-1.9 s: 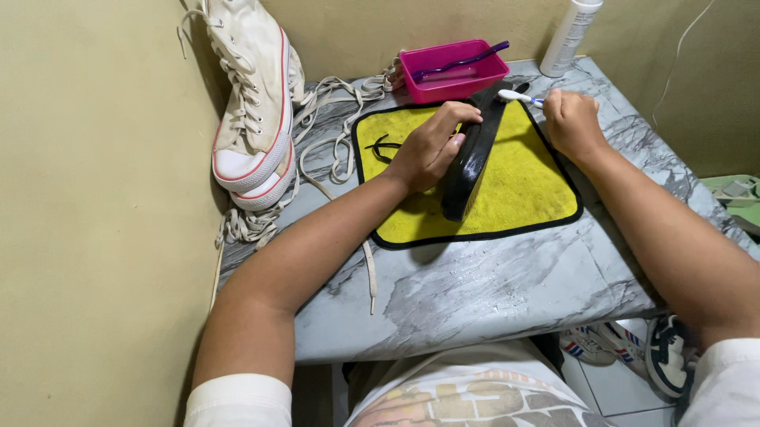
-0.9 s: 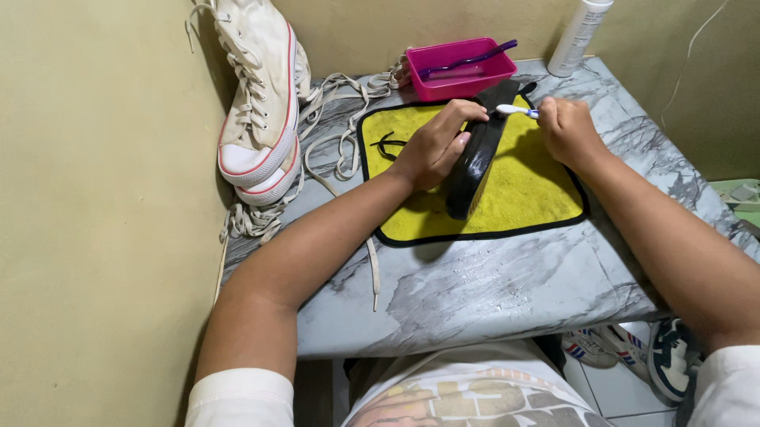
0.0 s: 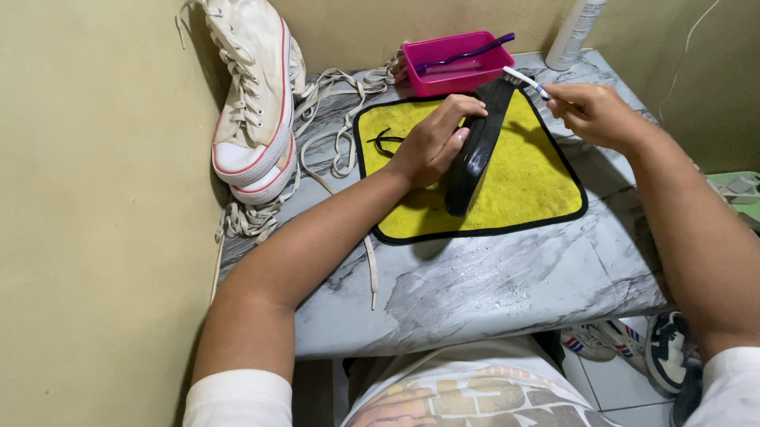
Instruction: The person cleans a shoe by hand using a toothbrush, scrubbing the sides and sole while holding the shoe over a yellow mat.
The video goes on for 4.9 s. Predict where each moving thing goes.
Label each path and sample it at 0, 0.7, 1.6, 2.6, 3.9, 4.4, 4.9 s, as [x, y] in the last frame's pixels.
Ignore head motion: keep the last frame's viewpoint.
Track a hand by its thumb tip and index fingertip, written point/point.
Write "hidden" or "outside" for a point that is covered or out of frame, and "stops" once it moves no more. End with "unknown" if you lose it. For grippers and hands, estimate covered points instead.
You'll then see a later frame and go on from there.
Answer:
dark gray sneaker with black sole: [477, 146] [476, 147] [477, 147] [479, 149] [478, 146] [498, 148] [488, 145]
white and blue toothbrush: [543, 91] [543, 102] [552, 98] [525, 91] [523, 102] stops
left hand: [465, 130]/[485, 115] [464, 129]/[483, 116] [465, 131]/[483, 115] [466, 130]/[482, 116] [462, 133]/[480, 116] [494, 170]/[508, 166] [466, 178]/[490, 173]
right hand: [552, 108]/[539, 88] [552, 118]/[538, 104] [557, 111]/[545, 97] [536, 99]/[524, 86] [537, 110]/[523, 96] [546, 109]/[530, 98] [541, 117]/[527, 97]

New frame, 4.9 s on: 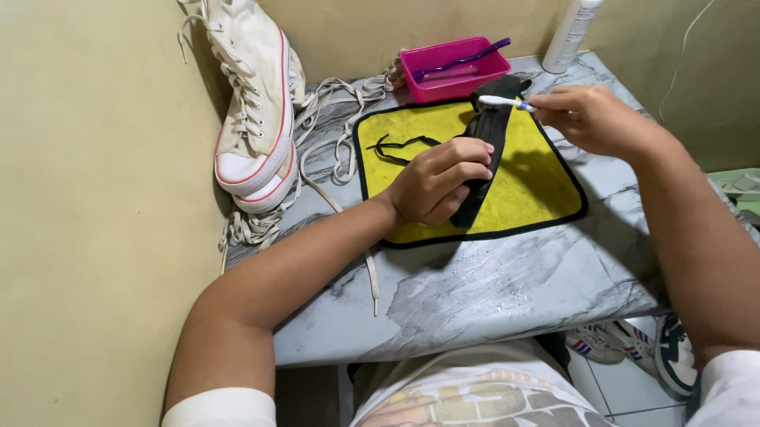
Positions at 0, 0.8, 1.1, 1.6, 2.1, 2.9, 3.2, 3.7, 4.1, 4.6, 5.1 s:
white and blue toothbrush: [526, 107] [532, 115] [526, 124] [536, 112] [526, 114] [528, 116] [524, 119] [520, 116] [513, 125] [518, 112] [515, 119]
left hand: [465, 182]/[488, 177] [467, 220]/[489, 176] stops
right hand: [540, 120]/[525, 101] [543, 128]/[529, 111] [540, 135]/[519, 119] [548, 119]/[533, 109] [536, 119]/[519, 111] [545, 115]/[512, 123] [526, 127]/[502, 131] [521, 122]/[502, 119] [516, 131]/[494, 130] [523, 118]/[500, 117] [519, 125]/[494, 125]

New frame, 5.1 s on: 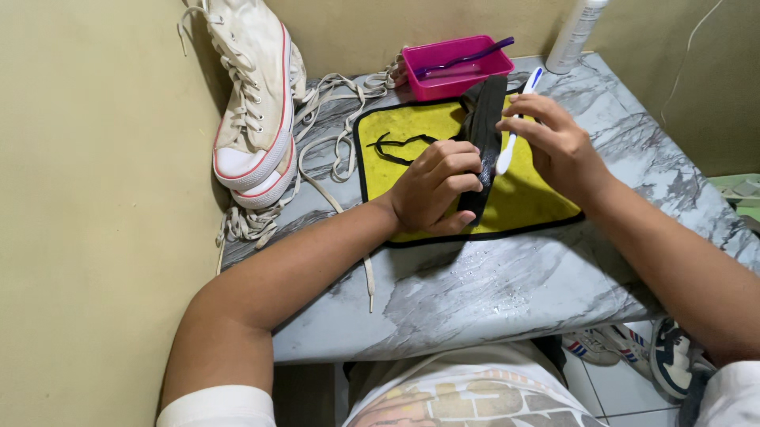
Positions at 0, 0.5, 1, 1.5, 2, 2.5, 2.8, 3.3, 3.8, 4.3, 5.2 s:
dark gray sneaker with black sole: [482, 148] [485, 149] [484, 149] [483, 148] [485, 150] [483, 150] [484, 150] [486, 150] [485, 151] [499, 154] [484, 154]
left hand: [473, 222]/[484, 184] [474, 224]/[486, 185] [472, 217]/[482, 187] [474, 222]/[486, 186] [472, 221]/[485, 183] [470, 217]/[481, 186] [472, 217]/[482, 187] [475, 217]/[484, 187] [473, 218]/[482, 189] [492, 236]/[501, 230] [438, 116]/[469, 89]
right hand: [522, 125]/[496, 125] [519, 121]/[496, 122] [525, 122]/[502, 117] [517, 132]/[488, 127] [528, 124]/[498, 121] [520, 104]/[504, 96] [525, 100]/[508, 92] [529, 98]/[510, 89] [526, 99]/[508, 85] [524, 99]/[505, 88] [510, 112]/[500, 103]

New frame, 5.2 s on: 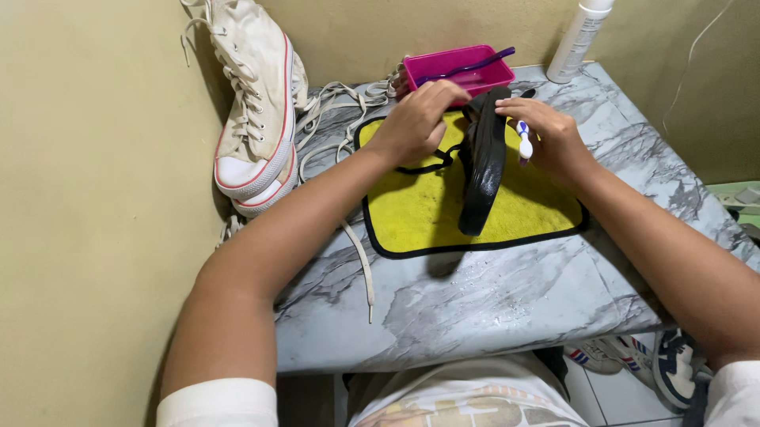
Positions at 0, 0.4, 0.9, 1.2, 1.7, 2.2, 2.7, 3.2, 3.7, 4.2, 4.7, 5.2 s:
white and blue toothbrush: [522, 128] [547, 118] [523, 132] [519, 128] [515, 121] [522, 125] [530, 122] [537, 120] [541, 113] [547, 110] [541, 112] [577, 72]
left hand: [437, 123]/[468, 97] [476, 119]/[509, 102] [487, 128]/[505, 105] [471, 118]/[501, 106] [483, 118]/[495, 113] [491, 122]/[505, 115] [498, 121]/[512, 118] [498, 124]/[515, 118] [498, 126]/[514, 121] [498, 125]/[515, 118] [500, 124]/[515, 118] [492, 125]/[510, 117]
right hand: [509, 120]/[498, 111] [524, 120]/[515, 110] [523, 112]/[508, 111] [521, 113]/[509, 116] [520, 107]/[509, 109] [527, 112]/[515, 110] [532, 108]/[519, 98] [546, 102]/[530, 97] [548, 98]/[536, 99] [557, 101]/[545, 101] [565, 101]/[546, 99] [549, 88]/[549, 131]

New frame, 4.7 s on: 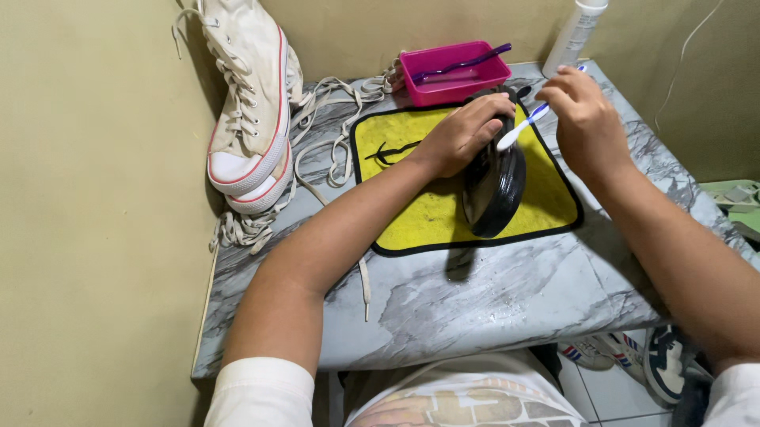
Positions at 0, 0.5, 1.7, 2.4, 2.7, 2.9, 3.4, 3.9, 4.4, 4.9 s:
dark gray sneaker with black sole: [494, 164] [492, 162] [491, 164] [499, 159] [504, 161] [502, 162] [480, 153] [480, 165] [473, 174] [472, 172]
white and blue toothbrush: [540, 110] [577, 70] [530, 95] [550, 83] [563, 88] [564, 86] [560, 100] [567, 104] [568, 74] [516, 118]
left hand: [500, 122]/[515, 116] [492, 122]/[510, 114] [511, 99]/[489, 113] [508, 239]/[485, 223] [510, 244]/[487, 222] [500, 248]/[495, 229] [428, 221]/[436, 201] [465, 240]/[445, 222] [441, 121]/[434, 118] [481, 162]/[496, 137]
right hand: [564, 99]/[546, 97] [549, 86]/[548, 129] [508, 127]/[529, 134] [516, 120]/[527, 118] [536, 90]/[535, 110] [521, 102]/[543, 111] [514, 116]/[540, 118] [527, 130]/[553, 133] [538, 106]/[561, 123] [526, 129]/[517, 122]

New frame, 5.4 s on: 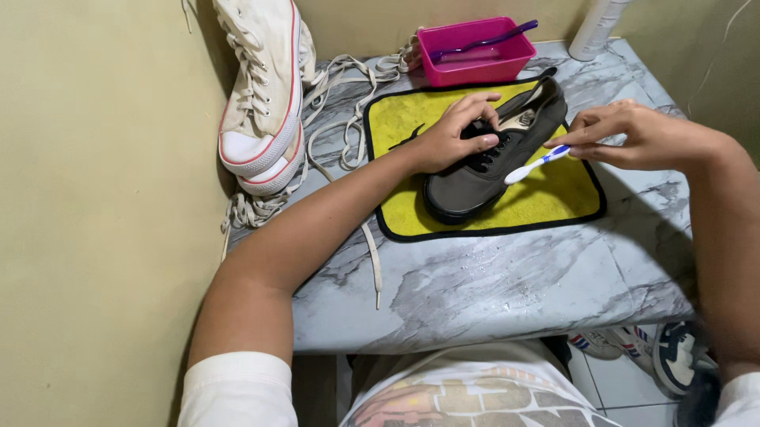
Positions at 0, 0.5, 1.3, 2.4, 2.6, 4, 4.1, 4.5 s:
white and blue toothbrush: [557, 152] [556, 153] [546, 158] [562, 144] [553, 153] [536, 174] [544, 171] [538, 178]
left hand: [496, 140]/[496, 131] [489, 124]/[486, 127] stops
right hand: [577, 157]/[544, 147] [586, 153]/[557, 151] [570, 154]/[545, 150] [586, 144]/[562, 139] [578, 152]/[553, 147] [551, 180]/[549, 177] [563, 177]/[557, 177] [553, 187]/[557, 187]

